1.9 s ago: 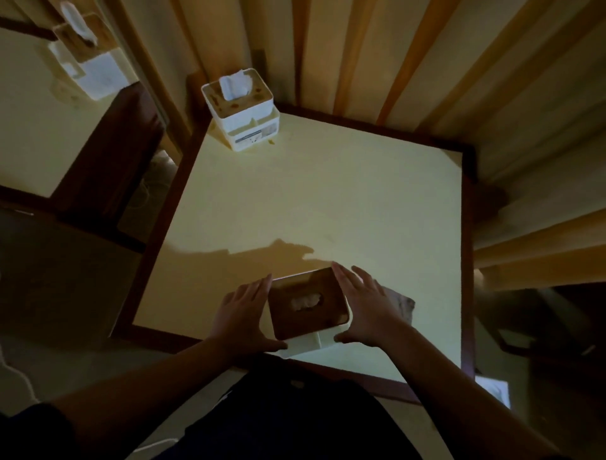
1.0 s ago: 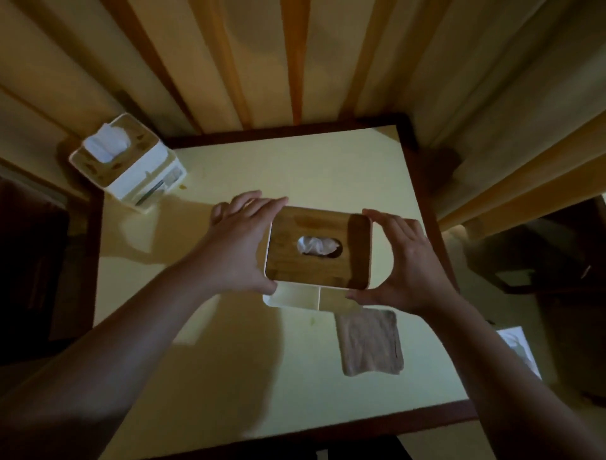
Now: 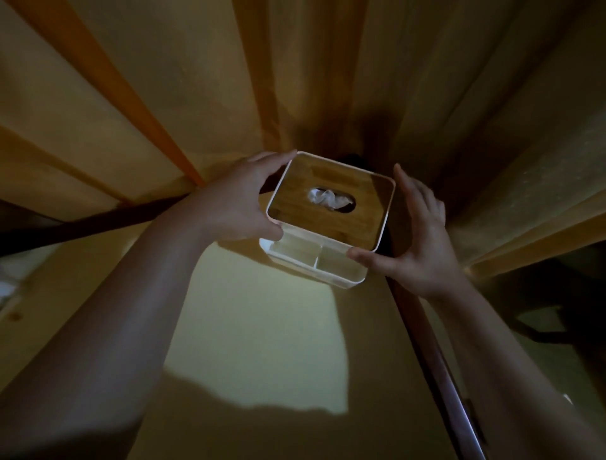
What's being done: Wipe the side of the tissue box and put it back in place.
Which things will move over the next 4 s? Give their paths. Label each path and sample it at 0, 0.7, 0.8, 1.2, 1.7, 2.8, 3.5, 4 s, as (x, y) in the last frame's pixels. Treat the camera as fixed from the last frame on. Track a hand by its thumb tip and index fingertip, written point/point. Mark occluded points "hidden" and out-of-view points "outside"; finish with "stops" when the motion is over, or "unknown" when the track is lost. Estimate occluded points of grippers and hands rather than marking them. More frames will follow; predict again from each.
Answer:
left hand: (282, 234)/(299, 149) (312, 196)/(322, 180) (313, 197)/(317, 188) (334, 197)/(316, 189) (346, 200)/(328, 189) (319, 187)/(324, 179) (308, 196)/(322, 175) (322, 200)/(334, 165)
right hand: (357, 249)/(397, 166) (340, 200)/(337, 193) (341, 195)/(341, 191) (357, 196)/(353, 179) (369, 203)/(366, 191) (338, 193)/(350, 175) (336, 216)/(366, 215) (355, 209)/(357, 191)

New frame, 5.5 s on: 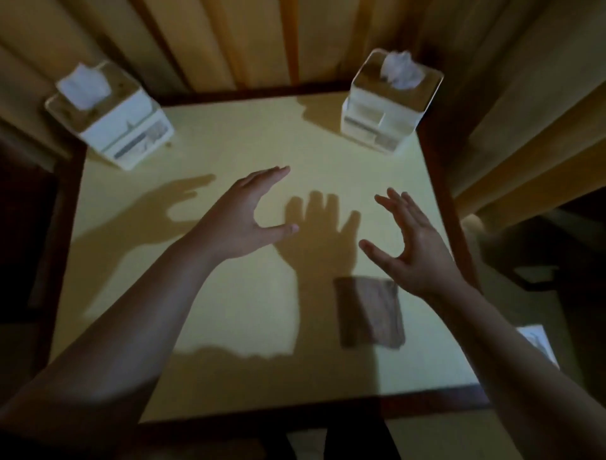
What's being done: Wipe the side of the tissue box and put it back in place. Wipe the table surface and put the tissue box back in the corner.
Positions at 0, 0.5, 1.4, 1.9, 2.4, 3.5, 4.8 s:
folded brown-grey cloth: (369, 312) (364, 309) (186, 296) (286, 232) (204, 317) (312, 321) (146, 372)
left hand: (295, 225)/(288, 166) (163, 383)/(154, 341) (138, 368)/(118, 337) (139, 372)/(115, 338) (135, 369)/(118, 334) (135, 369)/(118, 335) (3, 347)/(8, 323)
right hand: (361, 240)/(377, 196) (342, 315)/(356, 282) (154, 315)/(165, 277) (255, 245)/(271, 216) (165, 353)/(171, 311) (271, 350)/(286, 312) (80, 440)/(65, 408)

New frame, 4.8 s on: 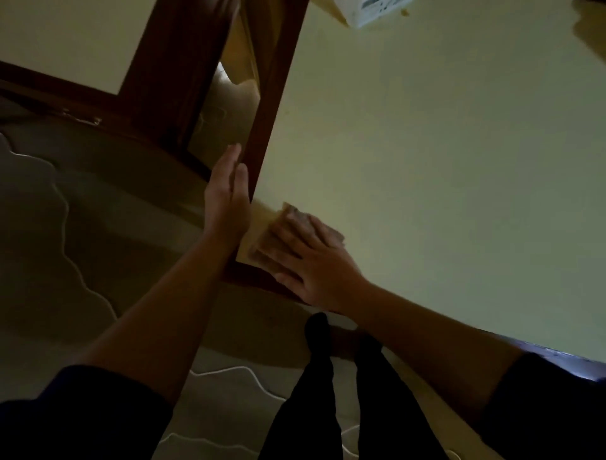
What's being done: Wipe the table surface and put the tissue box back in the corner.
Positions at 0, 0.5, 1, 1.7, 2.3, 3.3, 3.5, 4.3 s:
white tissue box with stained wooden lid: (371, 9) (371, 9) (371, 9) (371, 9) (371, 9) outside outside (427, 110)
folded brown-grey cloth: (295, 243) (405, 187) (450, 213) (405, 273) (390, 284) stops
left hand: (242, 166)/(238, 146) (300, 193)/(290, 162) (302, 192)/(292, 162) (305, 193)/(295, 168) (335, 27)/(326, 22) outside outside (409, 116)/(411, 1)
right hand: (281, 274)/(267, 243) (379, 191)/(401, 160) (436, 208)/(462, 179) (382, 258)/(406, 229) (450, 21)/(447, 14) outside outside (484, 129)/(529, 36)

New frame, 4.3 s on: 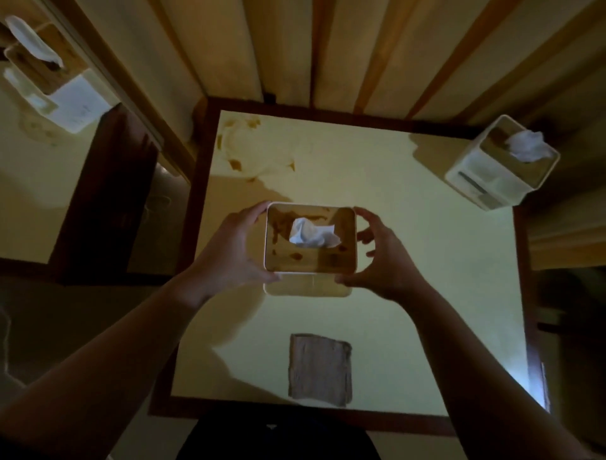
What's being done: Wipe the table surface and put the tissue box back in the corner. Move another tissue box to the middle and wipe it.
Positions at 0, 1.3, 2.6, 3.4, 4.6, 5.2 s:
white tissue box with stained wooden lid: (311, 247) (310, 295) (310, 295) (311, 287) (312, 290) (315, 295)
folded brown-grey cloth: (320, 370) (320, 345) (361, 341) (329, 314) stops
left hand: (281, 282)/(268, 201) (278, 372)/(278, 362) (366, 364)/(364, 369) (332, 302)/(332, 300) (314, 310)/(301, 299) (327, 300)/(309, 256)
right hand: (337, 282)/(357, 210) (326, 390)/(327, 362) (390, 366)/(402, 371) (351, 322)/(346, 315) (343, 320)/(336, 312) (343, 321)/(342, 320)

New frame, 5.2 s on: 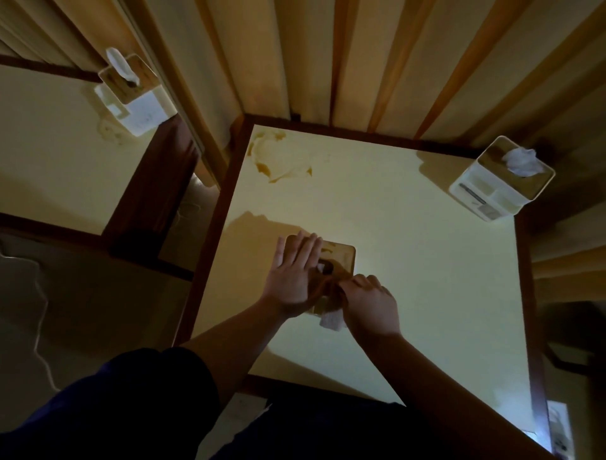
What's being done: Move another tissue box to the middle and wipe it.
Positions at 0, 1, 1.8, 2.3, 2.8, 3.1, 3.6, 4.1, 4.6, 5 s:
folded brown-grey cloth: (334, 309) (338, 303) (342, 274) (335, 308) (343, 277) (344, 279) (335, 310) (344, 273) (335, 307) (341, 295)
right hand: (344, 299)/(342, 297) (344, 285)/(343, 291) (347, 247)/(345, 246) (346, 294)/(343, 299) (353, 253)/(346, 252) (354, 253)/(346, 254) (352, 290)/(344, 295) (352, 243)/(349, 245) (346, 289)/(342, 293) (352, 270)/(348, 269)

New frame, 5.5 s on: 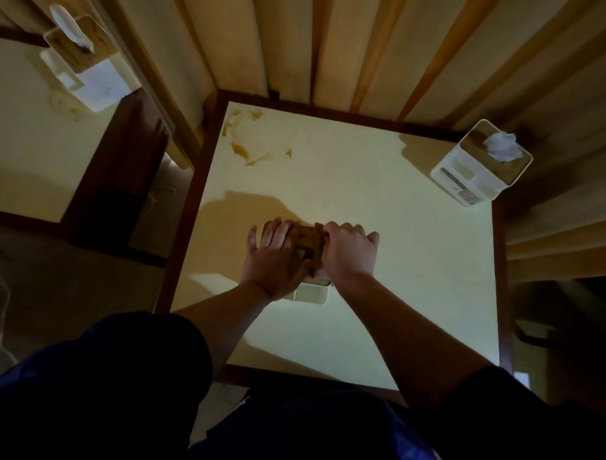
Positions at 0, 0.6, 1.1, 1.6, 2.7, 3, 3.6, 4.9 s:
white tissue box with stained wooden lid: (299, 262) (300, 262) (302, 270) (311, 278) stops
folded brown-grey cloth: (323, 262) (316, 294) (346, 293) (346, 311) (329, 257) (344, 296) (336, 278) (336, 267)
left hand: (307, 259)/(293, 226) (307, 257)/(296, 223) (291, 274)/(307, 227) (330, 286)/(320, 222) (324, 268)/(305, 237) stops
right hand: (333, 236)/(326, 235) (329, 272)/(323, 261) (359, 291)/(355, 285) (349, 291)/(350, 278) (332, 236)/(326, 236) (346, 311)/(344, 289) (345, 257)/(337, 257) (342, 244)/(334, 247)

